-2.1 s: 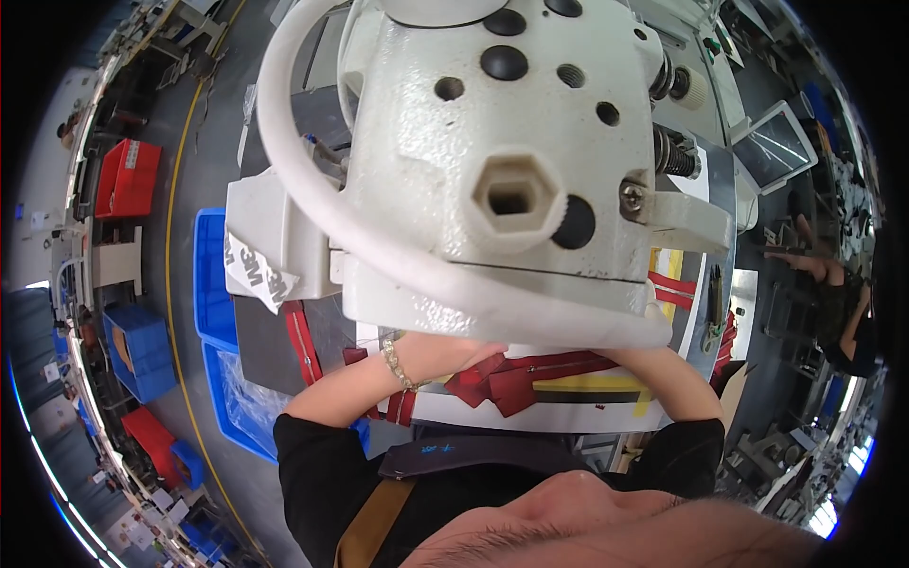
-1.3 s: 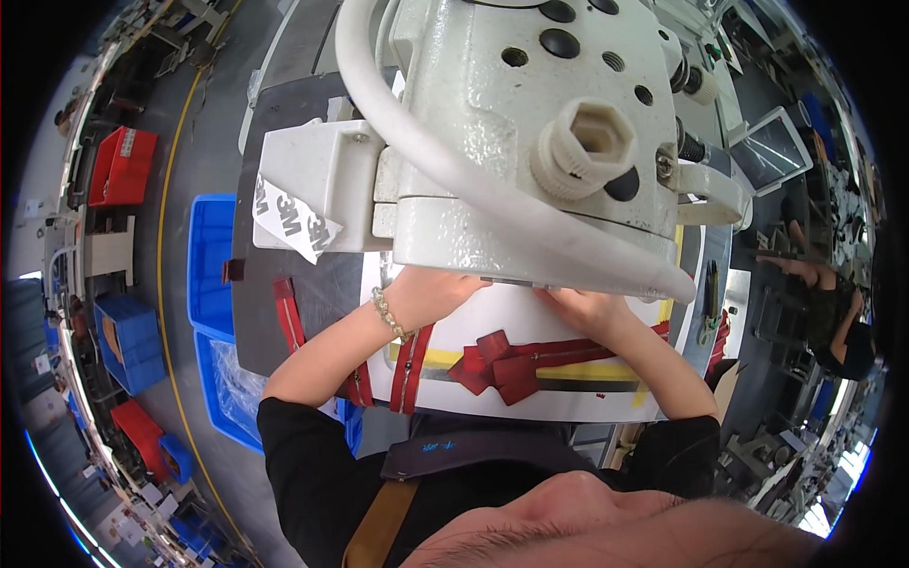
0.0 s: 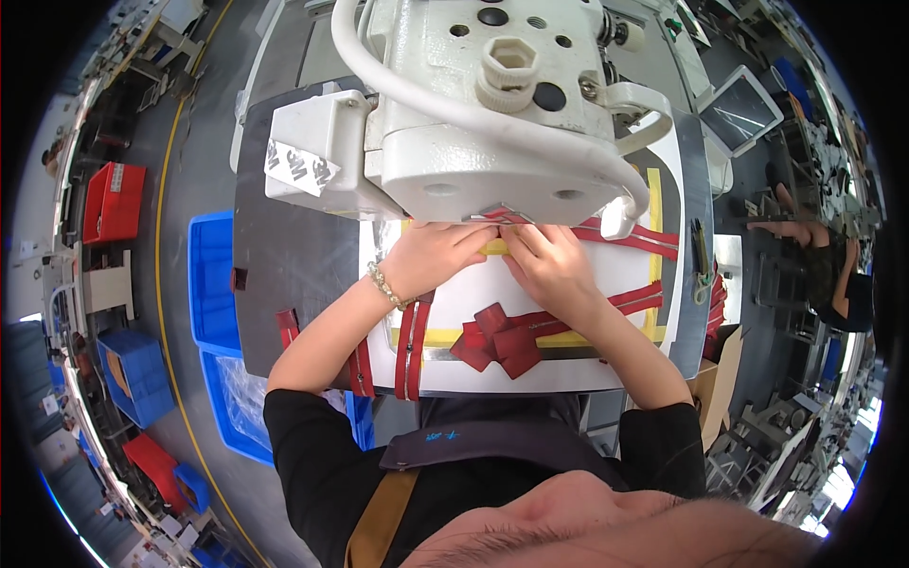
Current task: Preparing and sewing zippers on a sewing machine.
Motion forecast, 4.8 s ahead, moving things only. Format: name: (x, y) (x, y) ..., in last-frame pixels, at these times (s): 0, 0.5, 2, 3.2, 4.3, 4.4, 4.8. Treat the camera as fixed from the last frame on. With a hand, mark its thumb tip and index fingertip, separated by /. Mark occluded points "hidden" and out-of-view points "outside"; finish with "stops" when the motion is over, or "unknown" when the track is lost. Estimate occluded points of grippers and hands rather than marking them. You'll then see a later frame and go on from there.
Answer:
red zipper: (585, 230) (590, 234) (593, 235) (607, 236) stops
left hand: (479, 260)/(487, 237) (475, 254)/(482, 228) (466, 246)/(487, 216) (459, 235)/(462, 214) (469, 240)/(455, 205) (474, 248)/(447, 200) (485, 256)/(456, 222)
right hand: (514, 256)/(510, 230) (512, 247)/(509, 230) (513, 248)/(508, 226) (521, 249)/(521, 237) (526, 240)/(527, 232) (526, 244)/(527, 236) (528, 254)/(526, 246)

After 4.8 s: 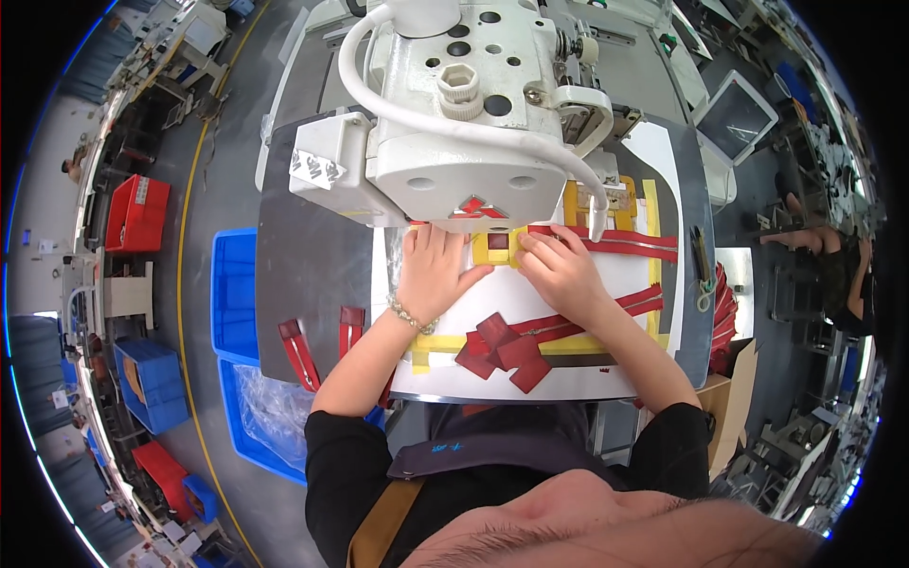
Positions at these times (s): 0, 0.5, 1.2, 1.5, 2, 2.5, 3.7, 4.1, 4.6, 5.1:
red zipper: (591, 240) (591, 240) (571, 242) (567, 246) (565, 248) (616, 285) (381, 349) (433, 365) (443, 355) (451, 348)
left hand: (490, 269)/(462, 238) (483, 273)/(461, 243) (481, 267)/(464, 248) (480, 267)/(463, 243) (480, 268)/(470, 240) (479, 274)/(499, 257) (408, 234)/(438, 252) (467, 292)/(476, 286) (465, 275)/(467, 279) (463, 277)/(459, 281)
right hand: (530, 266)/(527, 258) (528, 202)/(538, 169) (535, 239)/(550, 224) (537, 234)/(553, 243) (500, 235)/(498, 215) (553, 270)/(565, 270) (400, 403)/(374, 321) (458, 432)/(429, 374) (479, 408)/(456, 361) (501, 321)/(508, 339)

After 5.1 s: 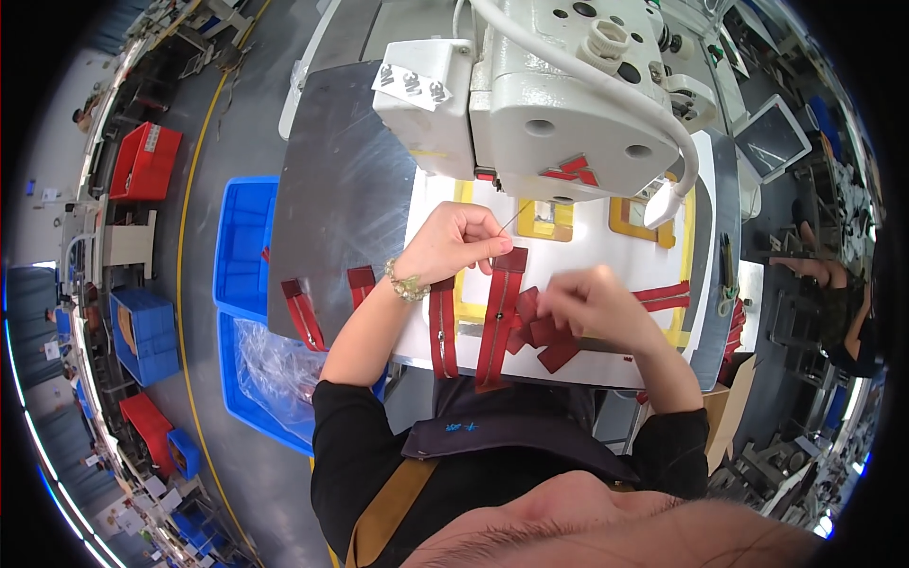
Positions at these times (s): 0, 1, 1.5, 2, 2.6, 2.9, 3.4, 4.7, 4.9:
red zipper: (498, 317) (501, 313) (503, 312) (501, 311) (473, 300) (465, 299) (466, 328) stops
dark red leather patch: (548, 331) (548, 331) (548, 331) (548, 331) (548, 331) (548, 331) (548, 331) (562, 319) (565, 311)
left hand: (508, 245)/(502, 248) (496, 219)/(507, 234) (509, 249)/(517, 233) (511, 251)/(513, 227) (472, 228)/(479, 197) (461, 223)/(469, 196) (497, 260)/(503, 242) (539, 339)/(558, 328) (541, 332)/(558, 319)
right hand: (544, 296)/(546, 315) (525, 252)/(532, 262) (526, 250)/(533, 261) (533, 234)/(531, 260) (543, 255)/(550, 268) (568, 265)/(575, 270) (587, 261)/(592, 262) (560, 322)/(566, 318) (568, 306)/(577, 304)

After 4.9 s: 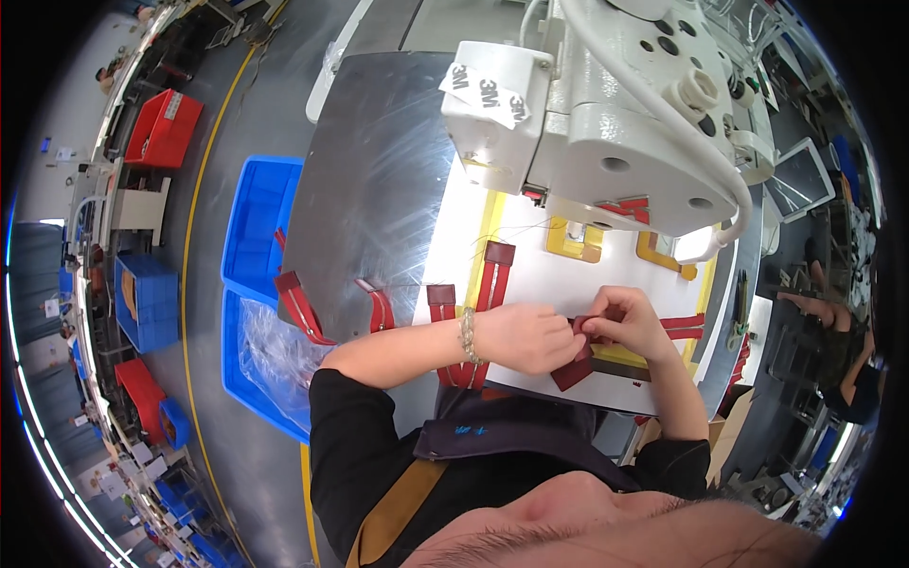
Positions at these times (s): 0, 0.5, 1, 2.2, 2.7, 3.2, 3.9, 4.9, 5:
dark red leather patch: (582, 329) (573, 279) (570, 270) (567, 270) (566, 270) (562, 270) (560, 275) (555, 291) (557, 287)
left hand: (556, 348)/(574, 337) (570, 297)/(562, 292) (568, 282)/(553, 280) (560, 274)/(549, 274) (561, 275)/(546, 275) (558, 276)/(545, 274) (555, 282)/(530, 286) (555, 294)/(527, 287) (556, 293)/(529, 288)
right hand: (585, 325)/(594, 324) (575, 286)/(579, 290) (571, 284)/(574, 274) (567, 286)/(570, 277) (567, 286)/(568, 281) (566, 287)/(567, 286) (570, 285)/(570, 288) (560, 298)/(565, 301) (563, 295)/(571, 299)

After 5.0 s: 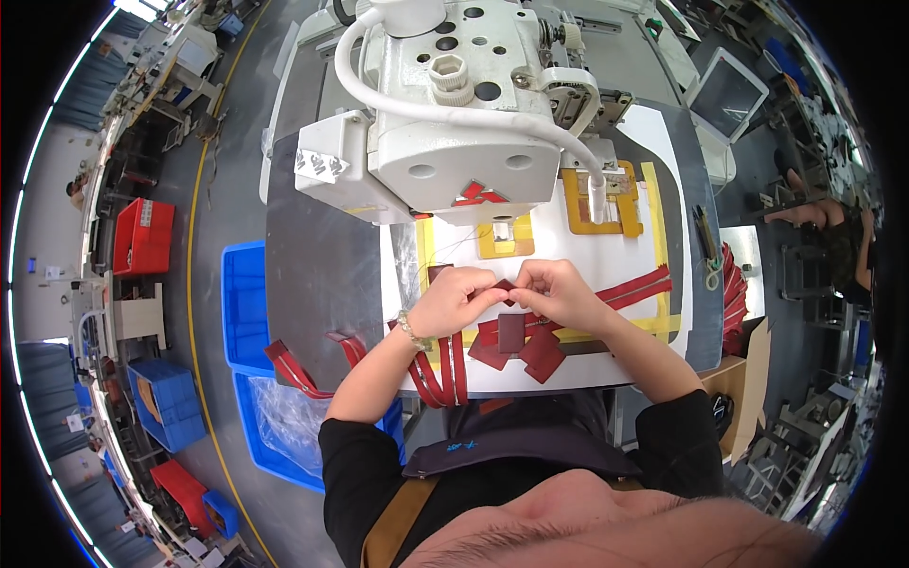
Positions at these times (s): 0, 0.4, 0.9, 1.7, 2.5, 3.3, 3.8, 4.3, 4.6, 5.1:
dark red leather patch: (506, 290) (502, 272) (501, 281) (501, 282) (507, 230) stops
left hand: (504, 295)/(479, 299) (508, 290)/(493, 299) (497, 280)/(494, 286) (496, 280)/(489, 288) (492, 272)/(487, 253) (494, 273)/(507, 250) (491, 265)/(508, 247) (479, 265)/(493, 251) (481, 269)/(492, 256) (484, 276)/(494, 265)
right hand: (512, 295)/(522, 297) (510, 280)/(518, 285) (508, 288)/(515, 292) (506, 288)/(514, 293) (508, 224)/(520, 235) (506, 223)/(518, 233) (505, 227)/(521, 233) (542, 252)/(524, 238) (541, 255)/(519, 242) (542, 266)/(520, 239)

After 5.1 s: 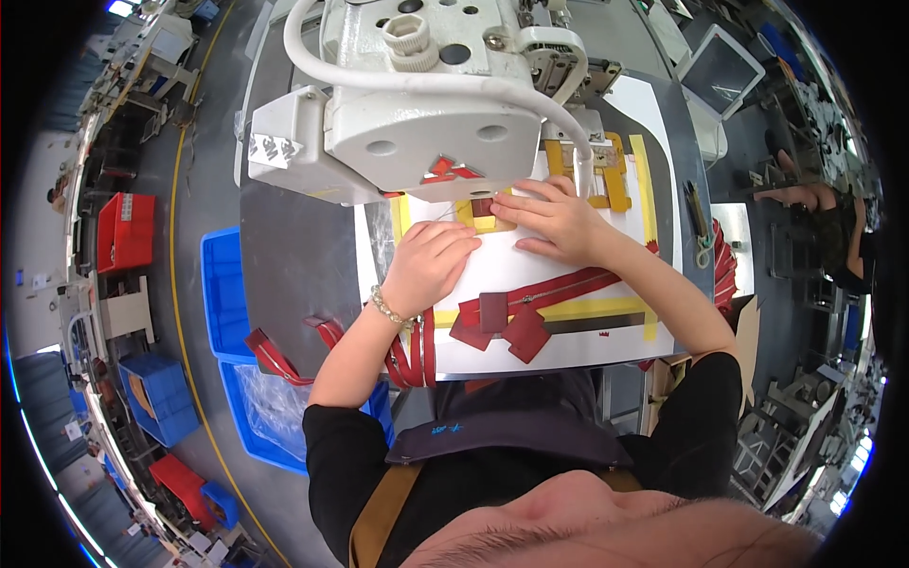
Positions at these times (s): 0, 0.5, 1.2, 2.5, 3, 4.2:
red zipper: (568, 287) (575, 285) (573, 199) (580, 192) (575, 194) (618, 204)
left hand: (465, 253)/(476, 242) (473, 261)/(481, 253) (482, 265)/(486, 245) (503, 287)/(512, 238) (501, 295)/(514, 253) (491, 303)/(499, 276)
right hand: (526, 241)/(503, 214) (554, 298)/(561, 285) (576, 192)/(579, 194) (521, 166)/(520, 149) (549, 224)/(532, 199) (558, 239)/(543, 221)

